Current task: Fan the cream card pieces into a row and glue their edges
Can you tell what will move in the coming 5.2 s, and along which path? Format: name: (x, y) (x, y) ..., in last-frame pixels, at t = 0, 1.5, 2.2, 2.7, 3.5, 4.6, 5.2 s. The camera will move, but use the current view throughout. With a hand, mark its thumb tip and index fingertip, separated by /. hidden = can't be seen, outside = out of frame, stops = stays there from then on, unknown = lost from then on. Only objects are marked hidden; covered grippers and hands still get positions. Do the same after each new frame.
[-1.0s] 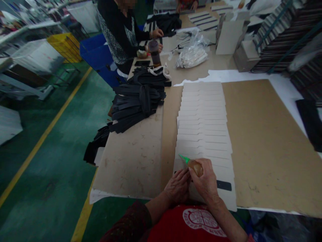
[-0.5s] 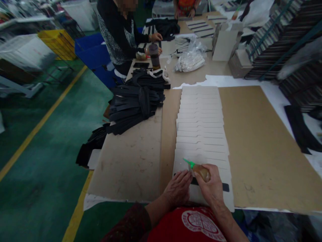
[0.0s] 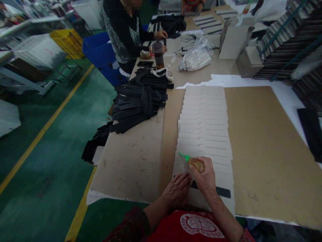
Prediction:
amber glue bottle with green nozzle: (195, 163) (214, 167) (243, 175) (245, 177) (247, 167) (237, 164) (222, 160)
left hand: (189, 196)/(193, 181) (184, 192)/(192, 180) (185, 190)/(193, 180) (184, 190)/(193, 180) (171, 170)/(177, 160) (171, 156)/(178, 149) (171, 157)/(178, 149)
right hand: (193, 165)/(197, 160) (212, 168)/(216, 163) (239, 175)/(245, 173) (240, 177)/(246, 174) (241, 165)/(251, 166) (232, 164)/(240, 162) (219, 160)/(225, 157)

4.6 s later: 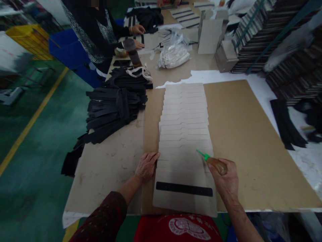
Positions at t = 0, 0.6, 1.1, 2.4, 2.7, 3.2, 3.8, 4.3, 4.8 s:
amber glue bottle with green nozzle: (215, 163) (201, 161) (192, 159) (178, 152) (176, 151) (176, 152) (189, 153) (200, 153) (214, 154)
right hand: (210, 165)/(218, 161) (198, 162)/(204, 158) (189, 161)/(194, 156) (175, 154)/(180, 149) (174, 153)/(178, 148) (175, 154)/(178, 148) (187, 154)/(190, 149) (197, 155)/(201, 150) (210, 156)/(216, 152)

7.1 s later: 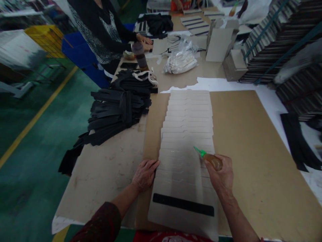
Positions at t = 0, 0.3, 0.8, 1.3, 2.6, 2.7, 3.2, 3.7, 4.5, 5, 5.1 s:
amber glue bottle with green nozzle: (212, 159) (206, 158) (196, 155) (183, 155) (177, 149) (177, 149) (182, 149) (189, 150) (210, 151) (224, 152) (223, 153)
left hand: (153, 170)/(160, 162) (153, 170)/(160, 162) (153, 171)/(161, 162) (153, 172)/(161, 163) (161, 144)/(163, 143) (161, 145)/(163, 143) (161, 146)/(164, 143) (160, 146)/(164, 143) stops
right hand: (207, 160)/(214, 156) (202, 160)/(208, 156) (193, 157)/(198, 152) (180, 156)/(184, 151) (174, 150)/(180, 145) (174, 150)/(180, 145) (178, 151)/(183, 146) (186, 151)/(190, 147) (207, 152)/(213, 148) (220, 152)/(227, 150) (217, 153)/(225, 152)

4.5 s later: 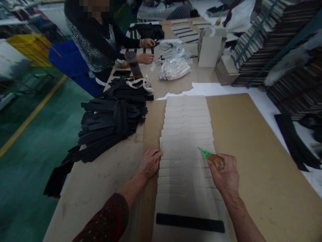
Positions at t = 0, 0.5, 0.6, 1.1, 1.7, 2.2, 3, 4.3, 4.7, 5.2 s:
amber glue bottle with green nozzle: (214, 159) (228, 160) (227, 160) (232, 156) (223, 154) (212, 152) (199, 151) (194, 154) (175, 146) (178, 147)
right hand: (211, 161)/(217, 156) (224, 160)/(231, 158) (222, 161)/(229, 159) (226, 154)/(236, 154) (216, 153)/(226, 152) (207, 153)/(215, 149) (196, 152)/(202, 147) (189, 155)/(196, 150) (172, 148)/(177, 143) (177, 148)/(181, 143)

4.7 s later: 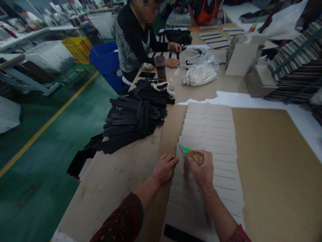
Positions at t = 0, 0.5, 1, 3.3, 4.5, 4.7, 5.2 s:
amber glue bottle with green nozzle: (195, 156) (198, 157) (209, 159) (248, 157) (224, 151) (221, 150) (208, 148)
right hand: (191, 157)/(197, 152) (196, 158)/(201, 154) (205, 160)/(210, 156) (241, 156)/(251, 156) (222, 152)/(228, 149) (218, 151)/(224, 147) (205, 149)/(210, 145)

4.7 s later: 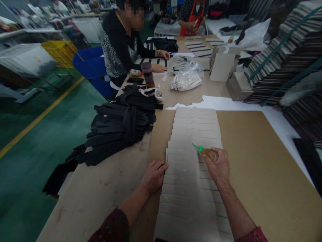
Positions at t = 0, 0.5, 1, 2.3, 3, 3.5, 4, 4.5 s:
amber glue bottle with green nozzle: (208, 153) (196, 153) (183, 151) (232, 154) (229, 152) (219, 150) (210, 147) (200, 146)
right hand: (205, 154)/(211, 150) (193, 154)/(197, 149) (181, 152)/(184, 147) (226, 152)/(236, 151) (224, 150)/(233, 150) (214, 150)/(221, 147) (206, 148)/(212, 145) (197, 146)/(203, 142)

